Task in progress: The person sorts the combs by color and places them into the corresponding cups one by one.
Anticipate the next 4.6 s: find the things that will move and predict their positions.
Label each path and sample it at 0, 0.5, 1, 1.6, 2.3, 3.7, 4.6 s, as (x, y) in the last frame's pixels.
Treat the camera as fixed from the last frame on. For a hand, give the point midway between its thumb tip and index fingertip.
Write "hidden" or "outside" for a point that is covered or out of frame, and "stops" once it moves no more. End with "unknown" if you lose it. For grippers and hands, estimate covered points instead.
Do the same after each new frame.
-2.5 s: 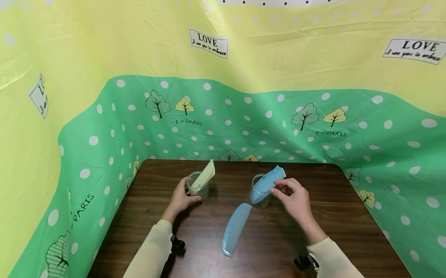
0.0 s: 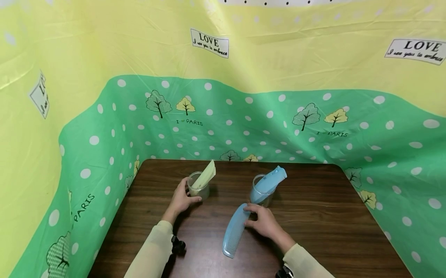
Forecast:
light blue curved comb: (235, 229) (235, 231) (234, 234) (234, 236) (229, 231) (234, 223) (238, 215)
right hand: (251, 216) (252, 217) (251, 218) (251, 219) (252, 216) (258, 211) (263, 203)

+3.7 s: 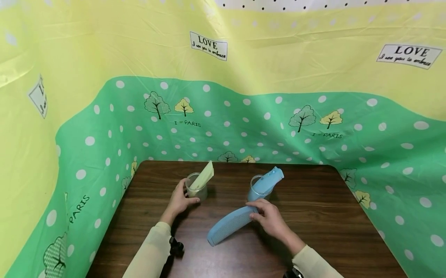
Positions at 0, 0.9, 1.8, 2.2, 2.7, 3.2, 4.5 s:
light blue curved comb: (231, 222) (236, 214) (251, 195) (261, 184) (271, 177) (281, 174) (274, 178)
right hand: (255, 211) (261, 203) (279, 186) (290, 179) (301, 172) (310, 169) (297, 169)

